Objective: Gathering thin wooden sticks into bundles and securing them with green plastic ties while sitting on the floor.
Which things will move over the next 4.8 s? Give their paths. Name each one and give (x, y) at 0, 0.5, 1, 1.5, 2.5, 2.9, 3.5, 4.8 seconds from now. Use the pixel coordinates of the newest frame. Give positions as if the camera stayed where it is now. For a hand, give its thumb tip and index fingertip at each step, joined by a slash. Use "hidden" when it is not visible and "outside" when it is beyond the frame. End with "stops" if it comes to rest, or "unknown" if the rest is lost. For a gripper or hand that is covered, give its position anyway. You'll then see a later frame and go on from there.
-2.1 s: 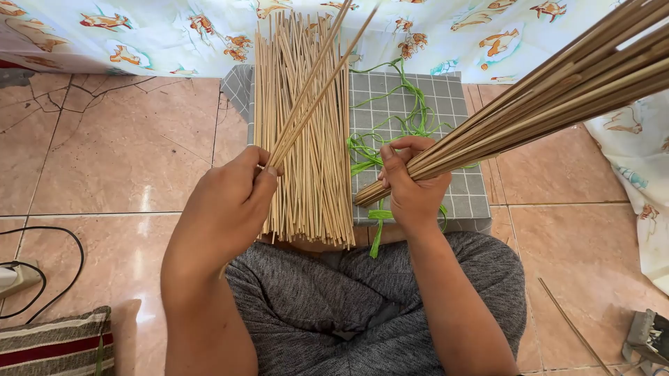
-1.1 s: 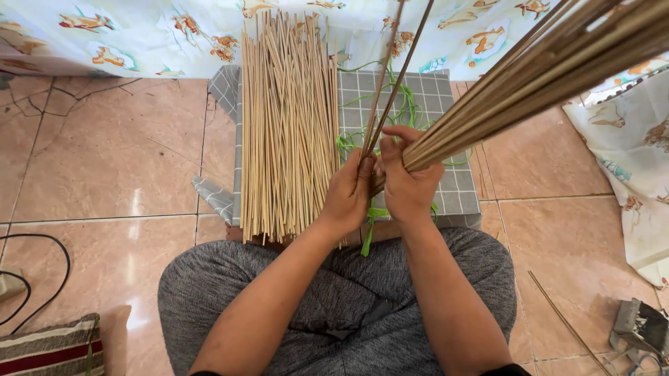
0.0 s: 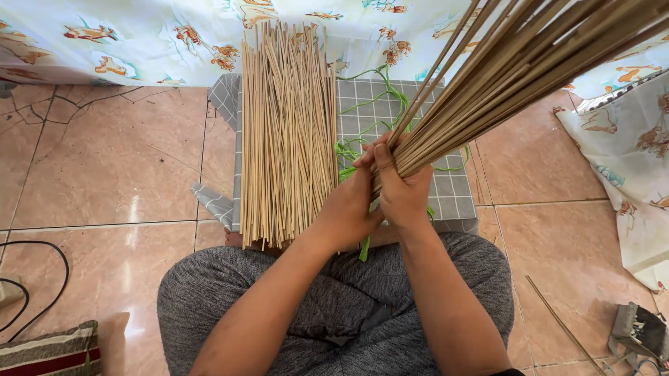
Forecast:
thick bundle of wooden sticks: (495, 90) (501, 90) (486, 84) (469, 82) (479, 86) (477, 86) (494, 91) (500, 99)
left hand: (382, 207)/(374, 158) (393, 179)/(388, 178) (387, 173)/(376, 177) (384, 184)/(377, 188) (380, 187)/(363, 199) (349, 207)/(346, 157) (294, 165)/(283, 172) (264, 178)/(271, 172)
right hand: (379, 144)/(377, 145) (368, 138)/(384, 144) (361, 141)/(376, 127) (358, 142)/(367, 136) (356, 145)/(365, 139) (362, 144)/(365, 140) (360, 149)/(364, 146) (363, 149)/(368, 146)

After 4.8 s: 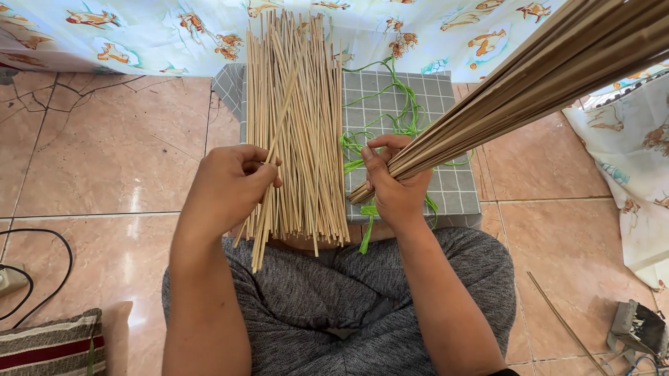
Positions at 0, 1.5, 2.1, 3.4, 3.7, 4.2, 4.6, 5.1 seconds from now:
thick bundle of wooden sticks: (507, 99) (509, 87) (511, 79) (511, 69) (545, 81) (359, 75) stops
few thin wooden sticks: (272, 162) (399, 96) (434, 95) hidden hidden hidden hidden hidden
green plastic tie: hidden hidden hidden hidden hidden (375, 210) (376, 210) (380, 191)
left hand: (269, 174)/(276, 169) (364, 160)/(374, 145) (368, 189)/(379, 169) (394, 175)/(386, 184) (411, 184)/(397, 173) (364, 165)/(364, 156) (362, 172)/(360, 167) (375, 161)/(376, 175)
right hand: (368, 147)/(374, 145) (377, 139)/(382, 129) (383, 134)/(379, 137) (366, 134)/(380, 134) (386, 123)/(396, 98) (411, 156)/(415, 138) (388, 214)/(393, 206) (380, 198)/(379, 196)

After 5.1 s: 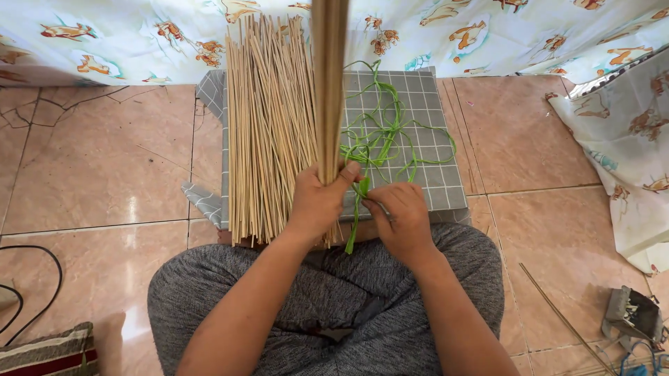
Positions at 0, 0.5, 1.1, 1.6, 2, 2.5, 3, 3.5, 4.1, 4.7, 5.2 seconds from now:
thick bundle of wooden sticks: (329, 78) (256, 87) (194, 87) (390, 90) (233, 99) (237, 104) (250, 105) (198, 138) (199, 237) (216, 274) (203, 272)
green plastic tie: (363, 190) (350, 191) (307, 174) (391, 153) (405, 182) (341, 177) (352, 175) (362, 173) (435, 149) (390, 174) (318, 161)
left hand: (355, 161)/(358, 174) (309, 142)/(317, 149) (272, 133)/(285, 138) (365, 196)/(363, 203) (290, 136)/(308, 152) (304, 148)/(315, 167) (355, 174)/(365, 189) (364, 222)/(354, 168) (332, 224)/(303, 231) (377, 238)/(343, 194) (359, 212)/(319, 223)
right hand: (365, 197)/(363, 195) (366, 206)/(365, 204) (387, 188)/(382, 187) (381, 148)/(374, 134) (404, 172)/(407, 153) (322, 217)/(320, 212) (337, 225)/(334, 222) (331, 220)/(360, 211) (382, 209)/(389, 164) (370, 182)/(356, 184) (345, 218)/(357, 157)

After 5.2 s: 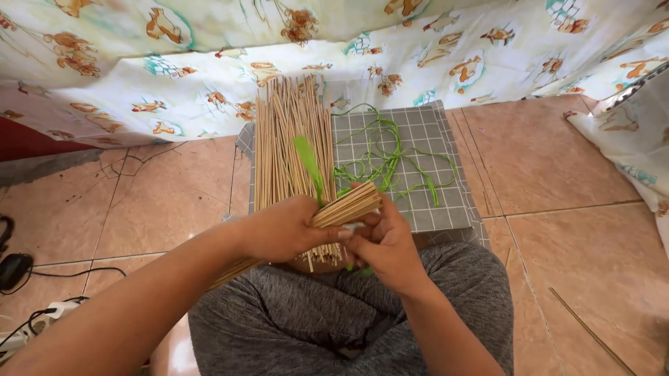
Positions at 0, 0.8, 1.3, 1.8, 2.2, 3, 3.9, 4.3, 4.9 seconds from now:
thick bundle of wooden sticks: (230, 272) (149, 252) (178, 265) (172, 284) (189, 285) (178, 277) (168, 275) (213, 322) (304, 333)
green plastic tie: (317, 188) (335, 206) (365, 256) (356, 271) (381, 279) (364, 310) (330, 227) (332, 259) (349, 233)
left hand: (350, 228)/(323, 239) (313, 226)/(299, 231) (328, 255)/(322, 250) (325, 259)/(316, 255) (342, 269)/(330, 271) (346, 303)/(330, 307) (305, 222)/(297, 226) (352, 298)/(334, 212) (342, 224)/(359, 219)
right hand: (343, 235)/(353, 185) (335, 242)/(337, 259) (351, 226)/(338, 222) (350, 269)/(333, 247) (369, 269)/(355, 264) (409, 261)/(396, 249) (351, 291)/(345, 271) (350, 263)/(349, 267) (366, 238)/(361, 254)

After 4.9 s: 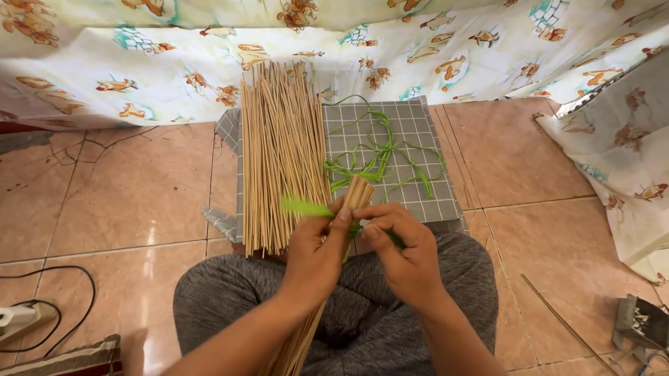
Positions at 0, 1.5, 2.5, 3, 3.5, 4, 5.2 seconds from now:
thick bundle of wooden sticks: (307, 324) (309, 302) (311, 296) (311, 296) (300, 290) (329, 302) (438, 140)
green plastic tie: (350, 221) (345, 209) (349, 215) (347, 216) (331, 218) hidden (451, 219)
left hand: (344, 212)/(357, 207) (348, 211)/(351, 196) (345, 201)/(353, 222) (357, 205)/(354, 202) (320, 189)/(323, 194) (340, 237)/(330, 194) (220, 234)/(214, 231)
right hand: (369, 225)/(362, 242) (352, 214)/(347, 211) (362, 221)/(366, 200) (355, 209)/(356, 205) (373, 234)/(373, 238) (383, 215)/(373, 213) (443, 185)/(453, 168)

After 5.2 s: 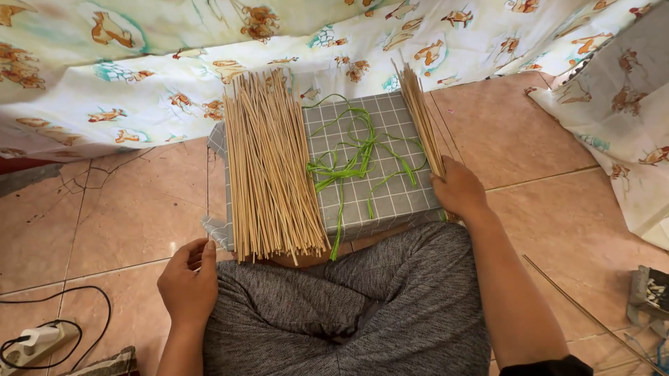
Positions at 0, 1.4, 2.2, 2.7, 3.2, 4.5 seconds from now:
thick bundle of wooden sticks: (424, 131) (394, 148) stops
green plastic tie: (445, 211) (402, 195) stops
handful of wooden sticks: hidden hidden (235, 177) (237, 176) (240, 173) (208, 192)
left hand: (210, 247)/(205, 244) (229, 216)/(219, 211) (236, 193)/(225, 195) (240, 194)/(236, 194) (245, 193)/(241, 193) (229, 211)/(249, 214)
right hand: (435, 177)/(445, 158) (397, 172)/(417, 159) (400, 170)/(421, 156) (397, 170)/(417, 158) (399, 171)/(418, 159) (408, 168)/(427, 153)

